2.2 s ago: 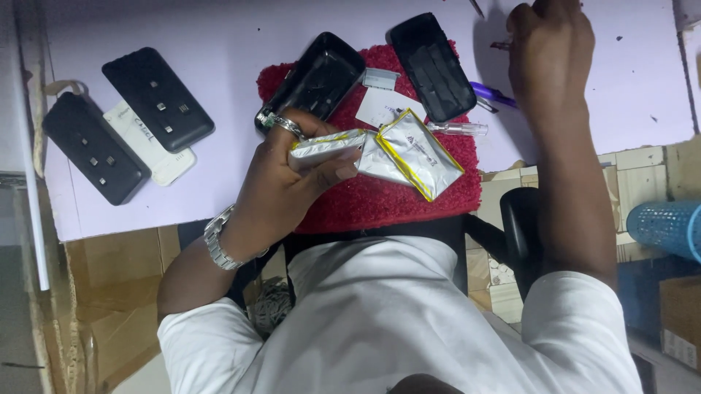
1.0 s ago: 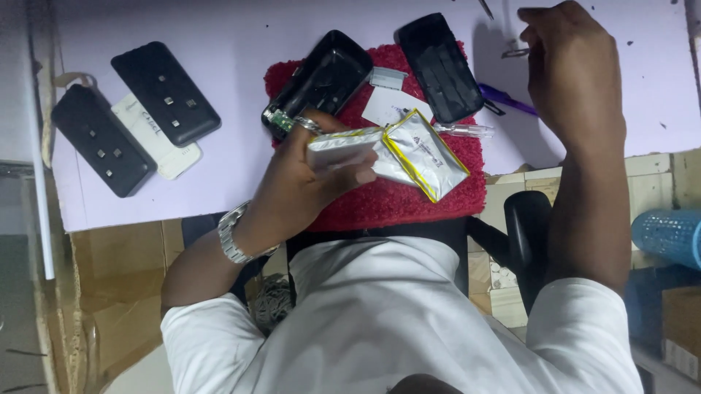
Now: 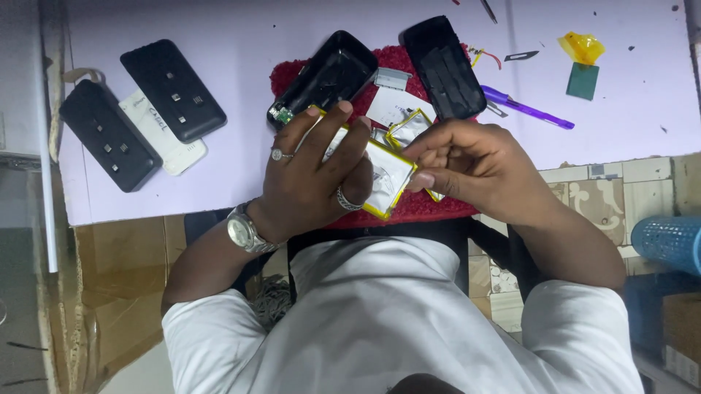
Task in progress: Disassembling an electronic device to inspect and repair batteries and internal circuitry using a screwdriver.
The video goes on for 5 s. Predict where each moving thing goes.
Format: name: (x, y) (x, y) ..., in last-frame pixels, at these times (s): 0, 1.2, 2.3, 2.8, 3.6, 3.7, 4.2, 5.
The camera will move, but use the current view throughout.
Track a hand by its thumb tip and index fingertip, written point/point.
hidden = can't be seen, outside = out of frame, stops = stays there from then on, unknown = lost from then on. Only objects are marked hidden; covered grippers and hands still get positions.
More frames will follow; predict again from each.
silver pouch battery with yellow edge: (372, 173) (400, 192) (387, 187) (398, 188) (384, 185) (402, 177) (404, 154) (309, 49)
left hand: (357, 161)/(359, 161) (415, 215)/(397, 179) (401, 199)/(387, 171) (391, 202)/(385, 168) (405, 201)/(393, 173) (408, 200)/(391, 164) (394, 184)/(396, 152) (280, 90)/(281, 39)
right hand: (417, 180)/(408, 157) (405, 220)/(389, 182) (400, 207)/(398, 192) (389, 202)/(397, 176) (390, 194)/(398, 182) (397, 175)/(411, 150) (427, 149)/(440, 71) (607, 380)/(620, 355)

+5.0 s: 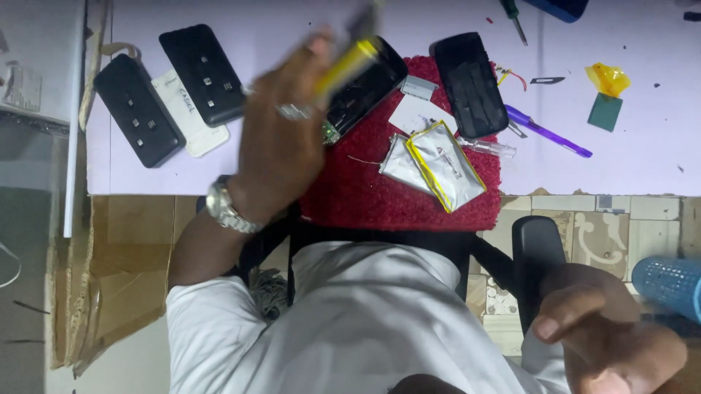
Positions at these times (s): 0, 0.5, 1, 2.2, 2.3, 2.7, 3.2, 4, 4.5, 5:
silver pouch battery with yellow edge: (350, 55) (283, 24) (294, 32) (285, 58) stops
black power bank casing with green circuit board: (365, 88) (338, 95) (343, 99) (345, 82) (355, 118) (354, 190) (357, 187) (346, 182) (360, 184) (374, 188)
pair of stacked silver pouch batteries: (438, 166) (438, 166) (438, 166) (438, 166) (438, 166) (438, 166) (438, 166) (419, 148) (399, 94) (401, 87)
green-handled screwdriver: (510, 10) (510, 10) (510, 10) (510, 10) (510, 10) (510, 10) (510, 10) (510, 10) (510, 10) (515, 38)
left hand: (317, 90)/(328, 42) (266, 65)/(275, 43) (278, 70)/(281, 52) (283, 75)/(272, 12) (285, 108)/(301, 46) (303, 129)/(380, 125) (311, 124)/(376, 125) (291, 123)/(369, 118) (302, 133)/(371, 117) (345, 126)/(388, 122)
right hand: outside/(627, 383) (367, 62)/(367, 67) (380, 71)/(387, 80) (412, 106)/(419, 103) (412, 148)/(419, 153) (367, 246)/(396, 236) (374, 238)/(404, 236) (415, 171)/(409, 134) (393, 105)/(399, 64) (483, 18)/(488, 3)

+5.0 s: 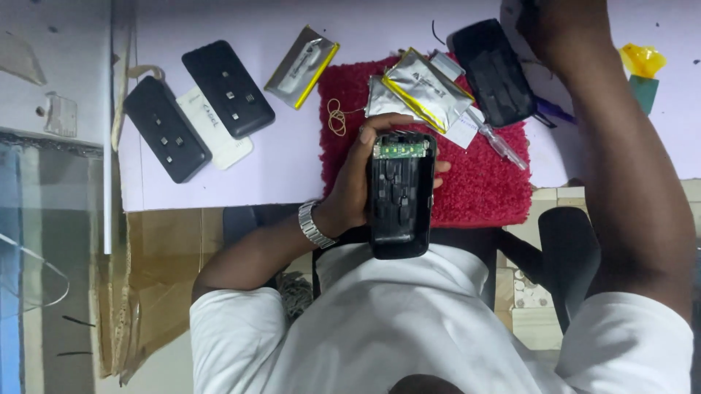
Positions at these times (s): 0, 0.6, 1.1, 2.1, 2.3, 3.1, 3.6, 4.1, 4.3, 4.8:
green-handled screwdriver: (549, 37) (550, 74) (485, 260) (498, 230) (501, 223) (505, 157) (497, 160) (494, 160) (493, 161) (483, 166)
left hand: (370, 134)/(412, 127) (385, 154)/(423, 137) (393, 184)/(418, 143) (373, 152)/(419, 134) (372, 149)/(418, 134) (361, 133)/(423, 148) (368, 140)/(410, 132) (368, 141)/(409, 135) (368, 141)/(408, 136) (379, 148)/(410, 137)
right hand: (503, 12)/outside (522, 112)/(604, 16) (478, 278)/(499, 278) (498, 277)/(516, 274) (521, 230)/(514, 219) (504, 163)/(529, 144) (498, 165)/(520, 152) (492, 162)/(506, 154) (491, 163)/(502, 155) (490, 169)/(499, 142)

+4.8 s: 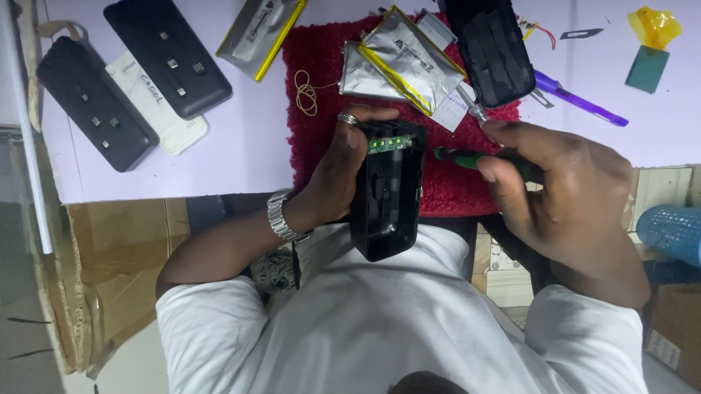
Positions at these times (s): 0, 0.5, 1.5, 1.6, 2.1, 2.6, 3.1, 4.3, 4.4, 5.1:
green-handled screwdriver: (476, 161) (478, 154) (483, 149) (484, 153) (487, 152) (489, 149) (487, 145) (483, 153) (478, 151) (482, 160)
left hand: (354, 139)/(392, 119) (356, 135)/(391, 120) (357, 129)/(390, 119) (356, 125)/(391, 119) (352, 128)/(388, 117) (353, 130)/(388, 118) (354, 128)/(388, 116) (350, 124)/(388, 117) stops
right hand: (484, 164)/(496, 130) (491, 151)/(491, 157) (464, 153)/(468, 150) (466, 162)/(462, 148) (462, 160)/(477, 150) (474, 159)/(471, 139) (454, 170)/(457, 138) (457, 160)/(480, 143) (459, 156)/(489, 150) (477, 173)/(463, 146)

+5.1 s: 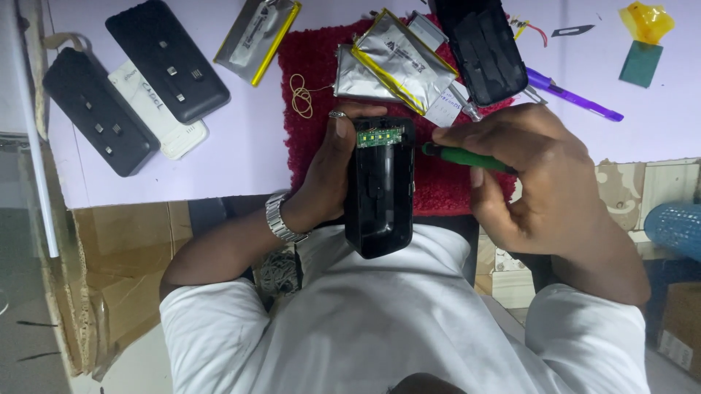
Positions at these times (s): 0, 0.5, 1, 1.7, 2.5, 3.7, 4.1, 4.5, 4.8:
green-handled screwdriver: (471, 158) (476, 149) (477, 146) (476, 143) hidden hidden hidden hidden (509, 157)
left hand: (341, 125)/(381, 117) (336, 122)/(380, 117) (338, 123)/(381, 118) (339, 123)/(382, 118) (349, 136)/(384, 117) (344, 128)/(386, 122) (333, 130)/(386, 125) (335, 128)/(386, 122) (345, 132)/(395, 124)
right hand: (466, 171)/(453, 144) (457, 166)/(487, 132) (483, 143)/(499, 129) (480, 140)/(493, 127) (409, 156)/(425, 149) (443, 134)/(458, 150) (432, 149)/(457, 145) (454, 136)/(458, 129) (517, 188)/(517, 134)

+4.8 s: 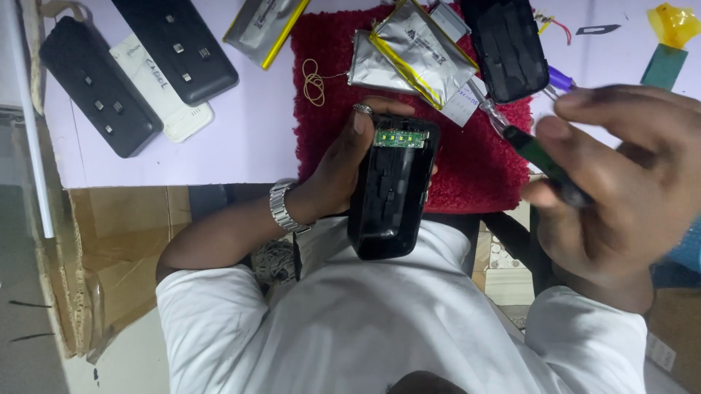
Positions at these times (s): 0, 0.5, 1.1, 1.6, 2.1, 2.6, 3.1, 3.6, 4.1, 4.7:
green-handled screwdriver: (537, 155) (468, 177) (465, 175) (459, 173) (461, 167) (473, 172) (465, 163) (475, 166) (452, 167) (457, 165)
left hand: (361, 121)/(410, 115) (366, 121)/(414, 120) (373, 125)/(413, 119) (381, 123)/(420, 123) (386, 125)/(416, 125) (380, 117)/(419, 125) stops
right hand: (545, 188)/(546, 132) (502, 199)/(512, 190) (475, 201)/(480, 167) (465, 191)/(469, 191) (442, 179)/(488, 199) (470, 178)/(475, 159) (459, 181)/(487, 183) (458, 176)/(482, 180) (461, 180)/(465, 169) (445, 186)/(479, 175)

